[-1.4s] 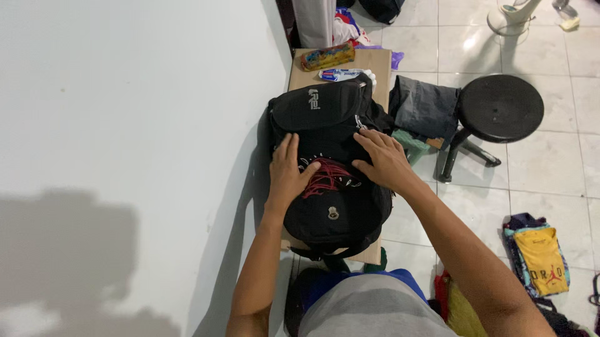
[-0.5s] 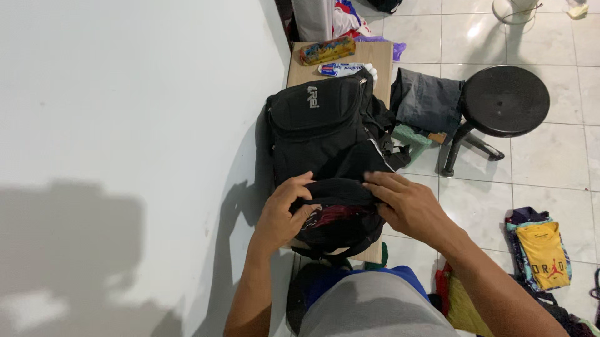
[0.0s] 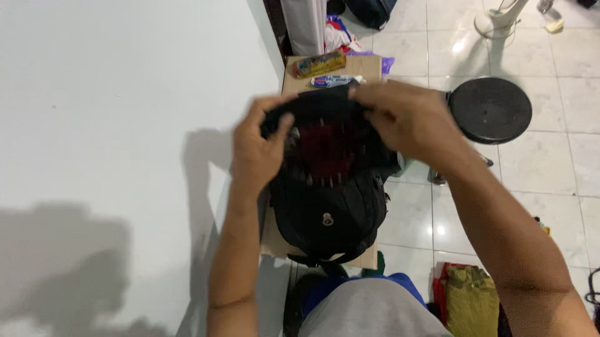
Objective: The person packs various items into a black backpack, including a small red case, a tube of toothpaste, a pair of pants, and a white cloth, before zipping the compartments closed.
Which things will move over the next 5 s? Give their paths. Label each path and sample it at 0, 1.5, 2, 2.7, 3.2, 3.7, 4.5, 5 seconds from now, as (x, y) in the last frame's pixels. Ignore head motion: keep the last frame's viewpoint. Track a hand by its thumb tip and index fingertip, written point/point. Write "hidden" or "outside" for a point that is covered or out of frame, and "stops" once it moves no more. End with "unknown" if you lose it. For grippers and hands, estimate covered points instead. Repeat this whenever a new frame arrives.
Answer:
black shorts with red print: (330, 140) (322, 155) (332, 157) (347, 175) (446, 131) (429, 170) (416, 88) (426, 102)
black backpack: (328, 201) (328, 201) (328, 201) (328, 201) (328, 201) (328, 201) (328, 201) (335, 122)
left hand: (292, 119)/(286, 102) (373, 178)/(368, 157) (332, 175)/(322, 152) (334, 134)/(321, 126) (442, 65)/(439, 71) (419, 134)/(414, 134) (392, 93)/(375, 80) (390, 110)/(383, 92)
right hand: (370, 114)/(354, 95) (371, 193)/(375, 174) (344, 208)/(350, 180) (368, 183)/(388, 155) (474, 139)/(466, 132) (449, 161)/(441, 163) (443, 105)/(444, 107) (401, 132)/(395, 132)

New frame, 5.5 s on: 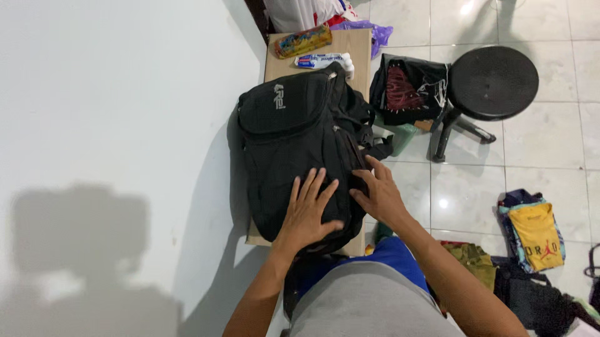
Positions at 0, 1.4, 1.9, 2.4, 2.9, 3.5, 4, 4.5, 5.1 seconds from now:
white cloth: hidden (323, 242) (312, 183) (316, 172) (324, 145) (309, 148) (297, 160) (266, 173) (282, 110)
black backpack: (302, 157) (281, 195) (239, 198) (282, 251) stops
left hand: (339, 221)/(337, 182) (300, 184)/(308, 170) (297, 192)/(300, 177) (296, 182)/(296, 168) (266, 184)/(274, 178) (295, 184)/(278, 153) (265, 198)/(255, 179) (188, 181)/(188, 166) (159, 55)/(160, 34)
right hand: (354, 194)/(356, 175) (359, 226)/(346, 209) (352, 147)/(348, 138) (295, 230)/(288, 185) (378, 92)/(381, 72) (316, 184)/(322, 170) (292, 227)/(293, 177) (341, 167)/(333, 159) (386, 125)/(388, 110)

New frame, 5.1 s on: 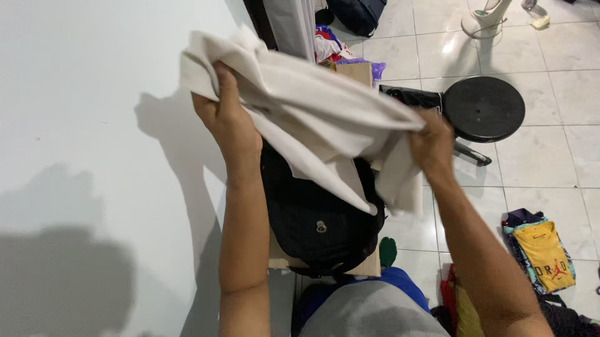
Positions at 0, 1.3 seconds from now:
white cloth: (314, 117) (334, 147)
left hand: (221, 66)/(220, 51) (284, 80)/(272, 82)
right hand: (405, 131)/(405, 117) (401, 106)/(394, 108)

